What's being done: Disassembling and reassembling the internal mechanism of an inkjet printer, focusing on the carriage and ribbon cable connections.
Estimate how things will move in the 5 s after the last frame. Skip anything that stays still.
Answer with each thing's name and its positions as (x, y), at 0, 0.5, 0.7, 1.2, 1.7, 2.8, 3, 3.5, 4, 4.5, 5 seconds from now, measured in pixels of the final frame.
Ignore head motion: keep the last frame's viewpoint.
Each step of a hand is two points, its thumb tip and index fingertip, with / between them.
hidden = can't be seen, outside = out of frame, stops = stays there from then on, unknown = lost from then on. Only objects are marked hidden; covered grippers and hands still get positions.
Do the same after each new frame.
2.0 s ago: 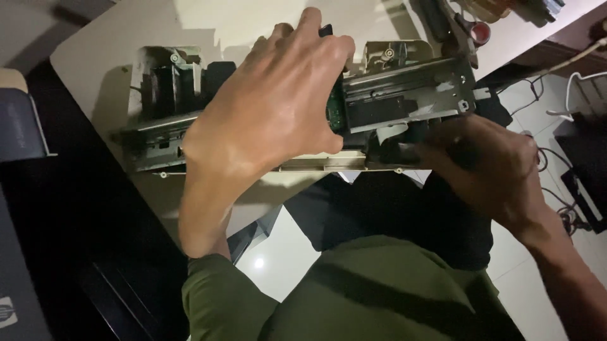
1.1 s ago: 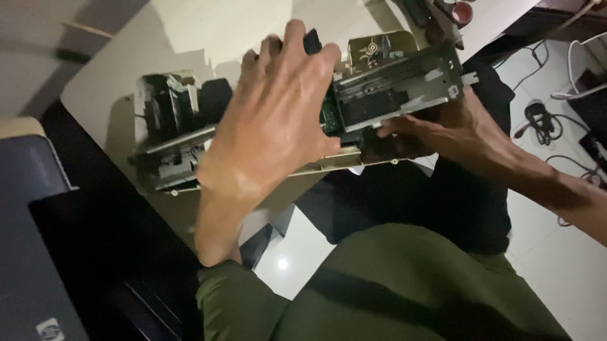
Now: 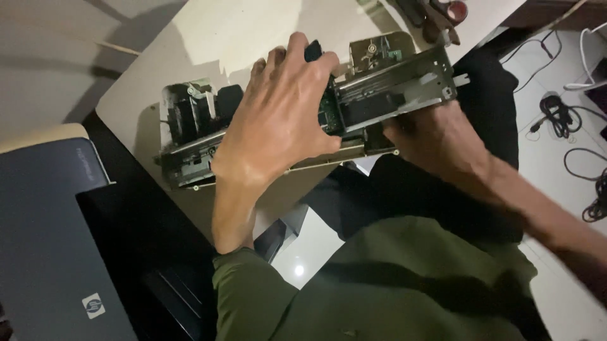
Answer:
metal printer carriage rail assembly: (318, 116) (310, 102) (306, 94) (310, 99) (304, 97) (312, 94) (313, 91) (313, 91) (309, 86) (307, 99) (309, 109)
left hand: (331, 141)/(324, 74) (328, 128)/(318, 54) (321, 113)/(309, 43) (324, 120)/(313, 47) (319, 120)/(311, 48) (327, 121)/(318, 42) (323, 118)/(317, 37) (322, 119)/(317, 36) (323, 117)/(314, 33) (322, 119)/(309, 51) (327, 128)/(313, 66)
right hand: (390, 118)/(394, 111) (382, 96)/(400, 113) (375, 84)/(389, 92) (379, 107)/(372, 89) (377, 98)/(378, 97) (377, 117)/(382, 102) (389, 126)/(383, 107) (415, 90)/(415, 80) (394, 99)/(398, 98) (399, 95)/(384, 100) (395, 108)/(383, 110)

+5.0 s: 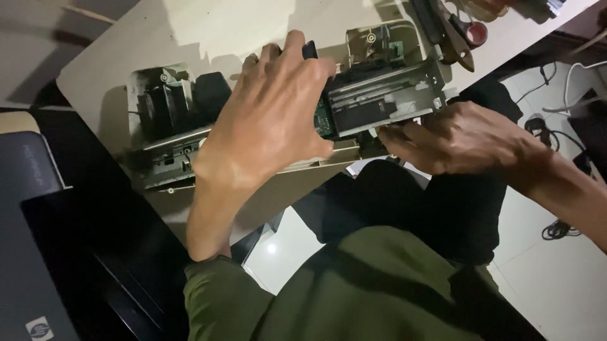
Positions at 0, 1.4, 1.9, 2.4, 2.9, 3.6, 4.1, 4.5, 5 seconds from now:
metal printer carriage rail assembly: (308, 123) (295, 124) (295, 123) (295, 123) (292, 123) (295, 121) (286, 128) (281, 131) (284, 126)
left hand: (325, 146)/(319, 75) (327, 144)/(315, 68) (326, 145)/(315, 68) (325, 144)/(315, 71) (325, 144)/(314, 73) (325, 140)/(322, 61) (325, 141)/(318, 66) (323, 144)/(317, 73) (329, 145)/(318, 57)
right hand: (400, 132)/(388, 133) (385, 151)/(376, 141) (387, 132)/(380, 131) (381, 137)/(389, 136) (394, 130)/(379, 129) (391, 148)/(374, 135) (426, 124)/(384, 130) (413, 127)/(377, 147) (412, 161)/(385, 151)

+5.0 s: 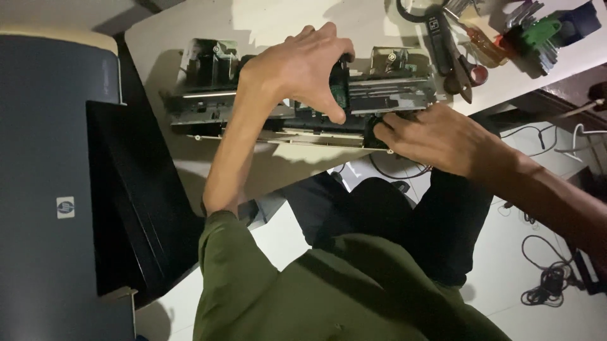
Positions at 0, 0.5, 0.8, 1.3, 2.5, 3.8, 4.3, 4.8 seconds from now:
metal printer carriage rail assembly: (305, 100) (305, 101) (305, 103) (306, 102) (306, 104) (305, 107) (302, 105) (300, 89)
left hand: (338, 123)/(346, 53) (336, 122)/(343, 56) (336, 123)/(341, 56) (337, 122)/(345, 52) (340, 125)/(345, 51) (340, 130)/(338, 66) (338, 127)/(339, 54) (274, 153)/(279, 156)
right hand: (403, 149)/(383, 132) (393, 139)/(384, 128) (387, 136)/(379, 126) (399, 126)/(383, 122) (412, 146)/(386, 131) (388, 144)/(384, 136) (389, 128)/(374, 126) (380, 119)/(377, 123)

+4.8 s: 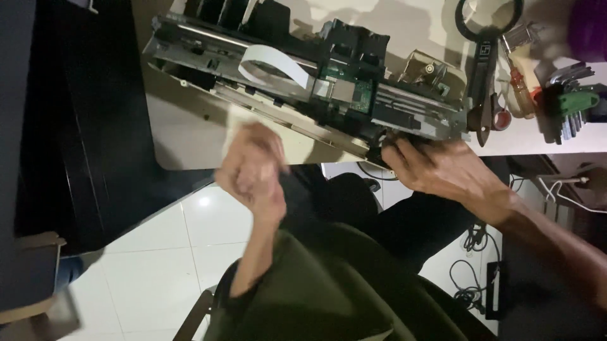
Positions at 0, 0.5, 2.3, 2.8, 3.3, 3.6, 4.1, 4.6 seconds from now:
metal printer carriage rail assembly: (313, 81) (313, 81) (313, 81) (313, 81) (313, 81) (313, 81) (336, 71) (332, 80)
beige plastic printer base: (299, 104) (297, 104) (303, 94) (308, 91) (308, 91) (308, 91) (308, 91) (317, 104)
left hand: (282, 157)/(284, 159) (348, 148)/(312, 128) (345, 155)/(327, 134) unknown
right hand: (397, 142)/(392, 146) (393, 148)/(385, 148) (406, 142)/(418, 138) (398, 136)/(414, 144) (414, 153)/(418, 155) (409, 144)/(414, 150) (405, 145)/(416, 148) (419, 135)/(426, 143)

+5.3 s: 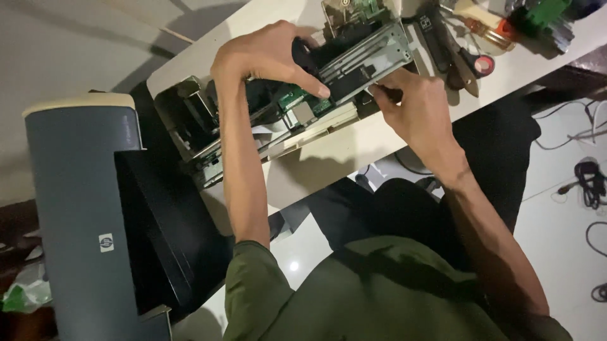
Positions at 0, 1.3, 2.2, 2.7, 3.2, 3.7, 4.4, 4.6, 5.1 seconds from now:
metal printer carriage rail assembly: (305, 102) (296, 95) (295, 94) (293, 95) stops
left hand: (324, 95)/(316, 43) (323, 95)/(323, 39) (322, 94)/(305, 66) (327, 95)/(312, 74) (326, 96)/(315, 52) stops
right hand: (375, 90)/(380, 88) (369, 89)/(371, 87) (364, 91)/(366, 83) (372, 92)/(371, 91) (377, 94)/(367, 99) (374, 91)/(372, 88) stops

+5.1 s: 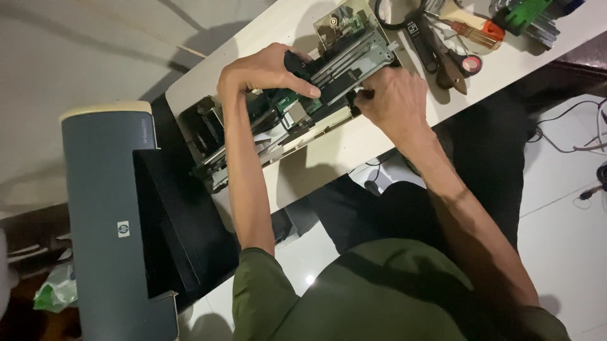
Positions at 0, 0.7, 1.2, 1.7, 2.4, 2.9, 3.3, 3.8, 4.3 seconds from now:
right hand: (371, 94)/(367, 92) (381, 100)/(374, 100) (377, 102)/(375, 105) (368, 104)/(375, 111) (372, 101)/(382, 106) (369, 97)/(375, 100) (370, 98)/(375, 101) (369, 98)/(376, 104) (366, 96)/(372, 100)

